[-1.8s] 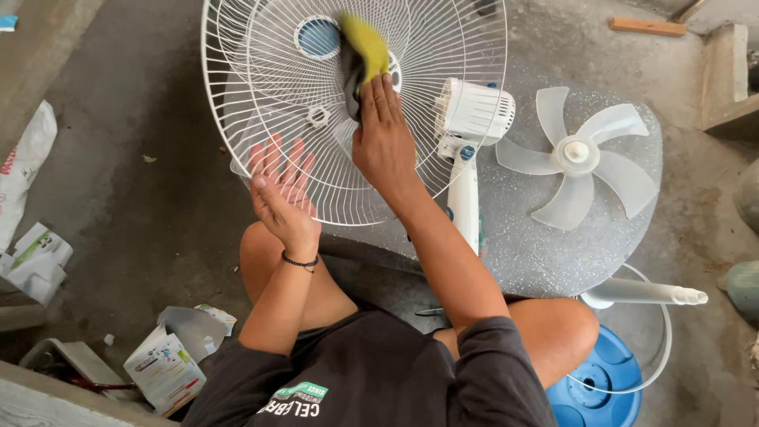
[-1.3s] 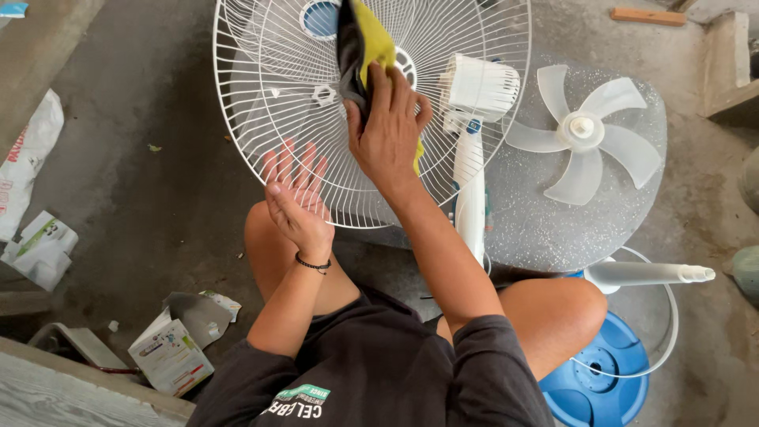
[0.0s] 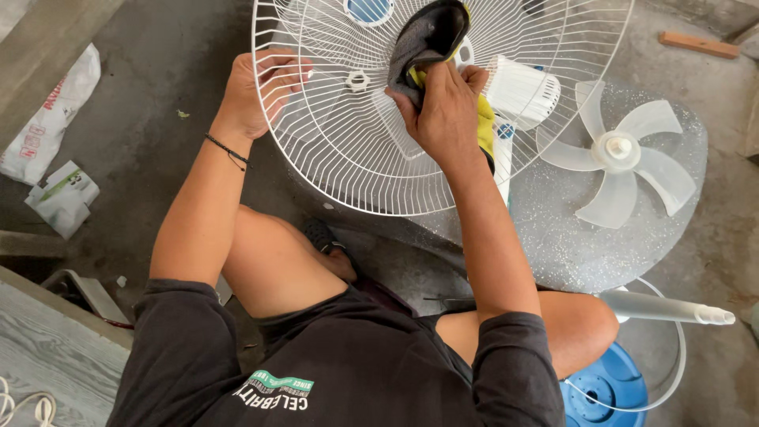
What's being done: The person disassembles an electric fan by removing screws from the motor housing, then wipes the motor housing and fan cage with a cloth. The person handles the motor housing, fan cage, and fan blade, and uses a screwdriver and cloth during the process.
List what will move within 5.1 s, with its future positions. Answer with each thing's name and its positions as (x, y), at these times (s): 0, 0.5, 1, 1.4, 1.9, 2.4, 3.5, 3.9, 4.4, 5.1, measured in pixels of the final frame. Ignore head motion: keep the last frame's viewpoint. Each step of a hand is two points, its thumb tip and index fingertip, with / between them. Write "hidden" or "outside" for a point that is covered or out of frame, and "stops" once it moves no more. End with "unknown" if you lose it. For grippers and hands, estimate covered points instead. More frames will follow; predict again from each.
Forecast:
white wire fan cage with ring hub: (444, 57) (453, 87) (484, 106) (379, 77) (335, 59) (351, 60) (385, 70) (369, 63) (362, 60) (361, 60)
yellow and gray cloth: (445, 74) (459, 103) (484, 128) (408, 107) (368, 81) (355, 93) (327, 124) (365, 100) (402, 98) (329, 118)
left hand: (293, 76)/(299, 59) (320, 109)/(331, 92) (244, 73)/(248, 77) (258, 127)/(273, 101) (230, 149)/(249, 117) (238, 143)/(260, 112) (254, 147)/(276, 116) (253, 156)/(272, 119) (250, 161)/(266, 118) (244, 155)/(265, 124)
right hand: (387, 92)/(421, 70) (408, 125)/(439, 106) (431, 141)/(462, 128) (352, 116)/(369, 87) (347, 102)/(354, 56) (333, 107)/(324, 68) (290, 142)/(271, 103) (335, 112)/(333, 69) (354, 93)/(362, 53) (301, 141)/(282, 102)

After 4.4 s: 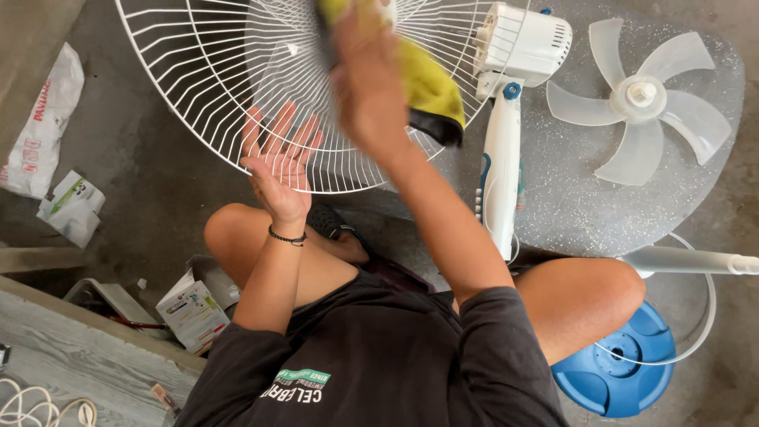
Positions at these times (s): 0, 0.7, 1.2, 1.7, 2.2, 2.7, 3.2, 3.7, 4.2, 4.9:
white wire fan cage with ring hub: (344, 28) (345, 27) (322, 42) (365, 92) (366, 71) (372, 81) (377, 78) (382, 76) stops
yellow and gray cloth: (394, 69) (316, 103) (366, 75) (377, 134) (393, 128) (385, 134) (362, 122) (360, 108) (319, 115) (323, 93)
left hand: (240, 162)/(251, 110) (234, 155)/(253, 114) (238, 180)/(243, 129) (263, 204)/(263, 158) (275, 157)/(260, 118) (225, 96)/(257, 84) (231, 112)/(253, 85) (236, 118)/(255, 91) (237, 115)/(257, 89) (243, 123)/(257, 93)
right hand: (340, 71)/(341, 23) (290, 132)/(262, 93) (334, 92)/(336, 47) (342, 153)/(356, 118) (361, 143)/(364, 109) (342, 152)/(340, 115) (334, 140)/(328, 100) (335, 121)/(334, 80) (290, 136)/(281, 92) (288, 112)/(287, 61)

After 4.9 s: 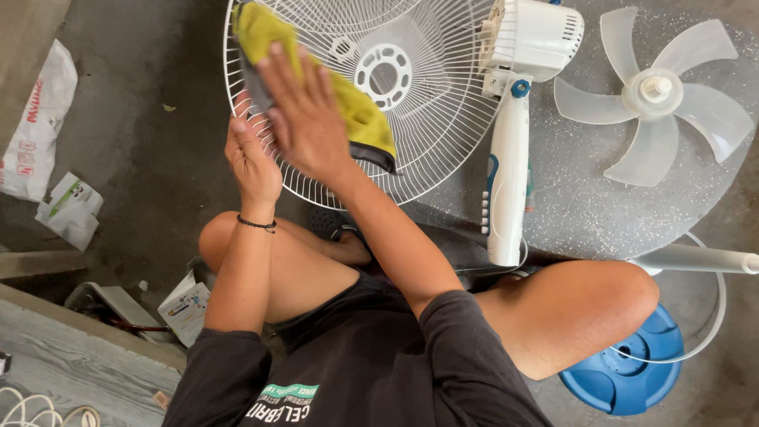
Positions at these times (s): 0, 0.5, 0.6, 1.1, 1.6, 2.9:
yellow and gray cloth: (313, 90) (331, 83) (314, 80) (386, 90) (382, 104) (385, 99)
right hand: (279, 110)/(276, 59) (289, 98)/(293, 44) (267, 97)/(264, 43) (342, 81)/(366, 38) (344, 109)/(351, 62) (342, 108)/(344, 58)

